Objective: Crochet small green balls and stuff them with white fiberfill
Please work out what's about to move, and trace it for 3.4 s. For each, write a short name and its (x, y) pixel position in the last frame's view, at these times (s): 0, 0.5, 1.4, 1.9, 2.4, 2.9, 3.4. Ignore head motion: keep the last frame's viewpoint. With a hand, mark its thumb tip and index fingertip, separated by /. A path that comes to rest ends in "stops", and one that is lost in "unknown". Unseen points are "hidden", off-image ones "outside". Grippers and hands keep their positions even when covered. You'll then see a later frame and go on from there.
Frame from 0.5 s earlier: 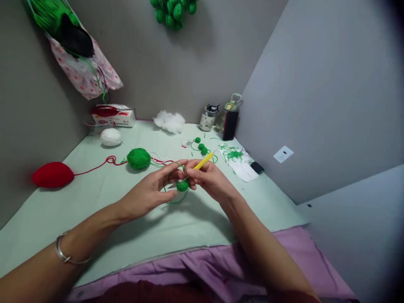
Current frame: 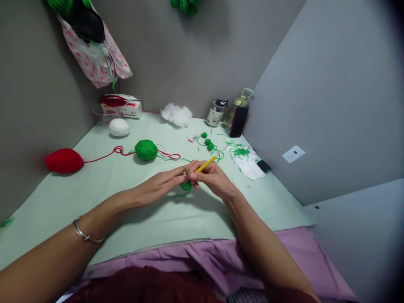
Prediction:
yellow-handled crochet hook: (206, 165) (205, 165) (199, 162) (198, 162) (196, 165) (200, 165) (201, 165)
left hand: (189, 178)/(201, 179) (190, 184)/(200, 178) (191, 181)/(194, 178) (189, 180)/(195, 173) (188, 187)/(190, 181) (190, 185)/(194, 177) (190, 184)/(194, 176)
right hand: (190, 176)/(191, 178) (191, 173)/(190, 177) (185, 167)/(189, 173) (185, 167)/(190, 174) (181, 171)/(187, 177) (185, 165)/(190, 172) (183, 163)/(191, 171)

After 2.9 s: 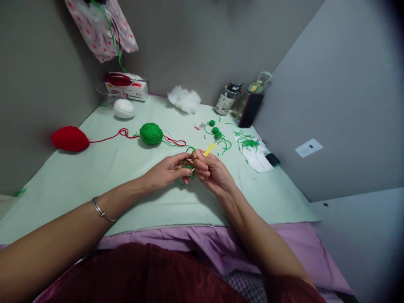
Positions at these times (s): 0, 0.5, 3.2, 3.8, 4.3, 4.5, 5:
yellow-handled crochet hook: (208, 151) (209, 151) (250, 207) (232, 206) (246, 209) (252, 202) (263, 208)
small green crochet ball in progress: (189, 168) (189, 168) (222, 182) (216, 179) (210, 182) (210, 181) (213, 188)
left hand: (196, 171)/(200, 164) (196, 170)/(200, 163) (192, 184)/(182, 197) (209, 184)/(232, 155) (211, 187)/(208, 145) (215, 188)/(204, 144) (218, 195)/(217, 161)
right hand: (192, 150)/(197, 158) (190, 148)/(198, 157) (223, 185)/(236, 186) (214, 180)/(225, 185) (220, 185)/(223, 183) (224, 186)/(226, 183) (230, 186)/(231, 183)

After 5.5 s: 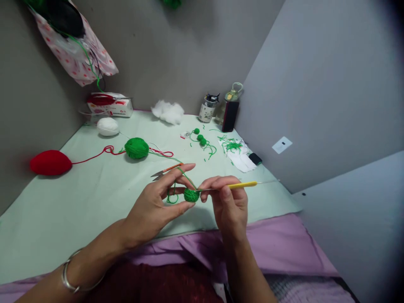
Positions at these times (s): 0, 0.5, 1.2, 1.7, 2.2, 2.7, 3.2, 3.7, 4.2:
yellow-handled crochet hook: (240, 186) (242, 197) (243, 214) (232, 202) (240, 194) (232, 192) (236, 187) (234, 191) (221, 243)
small green crochet ball in progress: (191, 195) (188, 199) (192, 200) (192, 199) (185, 197) (191, 203) (186, 204) (185, 205) (183, 198)
left hand: (195, 201)/(196, 165) (191, 201)/(200, 170) (196, 206)/(192, 165) (198, 206)/(193, 166) (189, 199)/(195, 176) (196, 211)/(200, 178) (191, 209)/(200, 194) (189, 209)/(196, 201) (192, 202)/(191, 177)
right hand: (223, 185)/(213, 188) (211, 196)/(200, 198) (210, 200)/(204, 196) (208, 196)/(199, 191) (227, 189)/(218, 188) (216, 191)/(206, 193) (220, 191)/(207, 194) (216, 194)/(203, 198) (196, 214)/(184, 209)

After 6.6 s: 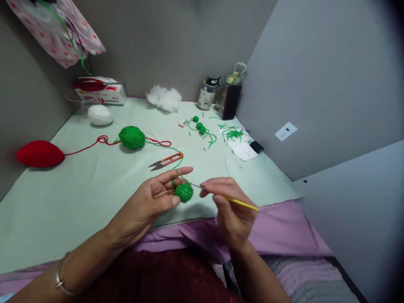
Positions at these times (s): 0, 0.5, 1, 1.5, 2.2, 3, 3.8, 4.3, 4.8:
yellow-handled crochet hook: (242, 204) (231, 200) (231, 175) (236, 183) (235, 170) (231, 218) (236, 183) (230, 208) (235, 184)
small green crochet ball in progress: (184, 192) (188, 199) (184, 198) (182, 195) (183, 193) (180, 189) (180, 195) (189, 196) (188, 199)
left hand: (188, 199)/(192, 169) (192, 208)/(196, 173) (190, 203)/(195, 175) (189, 198)/(197, 177) (188, 199)/(191, 173) (186, 193)/(187, 173) (187, 199)/(190, 170) (190, 195)/(193, 171) (192, 202)/(196, 174)
right hand: (211, 194)/(204, 189) (204, 192)/(195, 192) (216, 180)/(204, 185) (209, 188)/(197, 190) (218, 173)/(208, 180) (198, 199)/(186, 196) (220, 182)/(210, 185) (200, 195)/(192, 187) (218, 185)/(208, 187)

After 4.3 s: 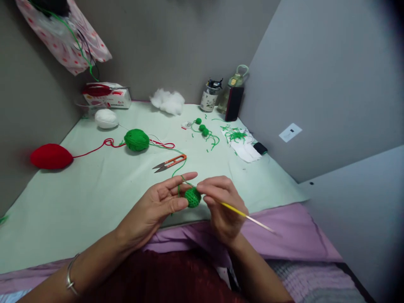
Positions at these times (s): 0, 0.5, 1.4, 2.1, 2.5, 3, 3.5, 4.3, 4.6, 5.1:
yellow-handled crochet hook: (233, 210) (238, 186) (228, 228) (233, 183) (233, 216) (231, 198) (235, 184) (239, 194) (227, 209) (235, 187)
small green crochet ball in progress: (193, 198) (192, 200) (184, 195) (185, 199) (190, 198) (188, 202) (185, 199) (184, 198) (190, 198) (184, 196)
left hand: (193, 197)/(196, 173) (195, 204)/(199, 176) (193, 199)/(193, 174) (189, 198)/(193, 172) (190, 192)/(197, 174) (193, 207)/(197, 178) (193, 206)/(196, 177) (189, 197)/(192, 173) (192, 198)/(194, 172) (183, 189)/(194, 177)
right hand: (204, 197)/(196, 189) (221, 187)/(211, 189) (199, 205)/(188, 200) (221, 184)/(211, 188) (206, 199)/(198, 192) (211, 194)/(202, 194) (216, 188)/(205, 190) (219, 189)/(210, 188) (200, 196)/(193, 191) (221, 185)/(211, 186)

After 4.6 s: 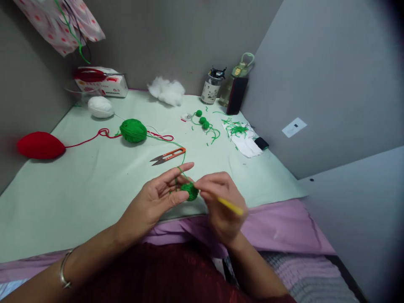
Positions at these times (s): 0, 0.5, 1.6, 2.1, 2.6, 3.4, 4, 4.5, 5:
yellow-handled crochet hook: (229, 205) (238, 182) (239, 182) (208, 227) (212, 231) (240, 190) (241, 197) (240, 194) (232, 176)
left hand: (192, 192)/(194, 165) (182, 183)/(194, 170) (194, 205)/(200, 180) (194, 192)/(193, 167) (194, 196)/(192, 166) (189, 195)/(192, 166) (188, 190)/(195, 169) (189, 195)/(193, 169) (192, 200)/(196, 172)
right hand: (200, 191)/(193, 185) (222, 179)/(212, 179) (217, 186)/(204, 188) (193, 199)/(181, 198) (196, 205)/(186, 202) (221, 186)/(213, 185) (217, 192)/(203, 188) (220, 191)/(205, 189) (219, 180)/(208, 186)

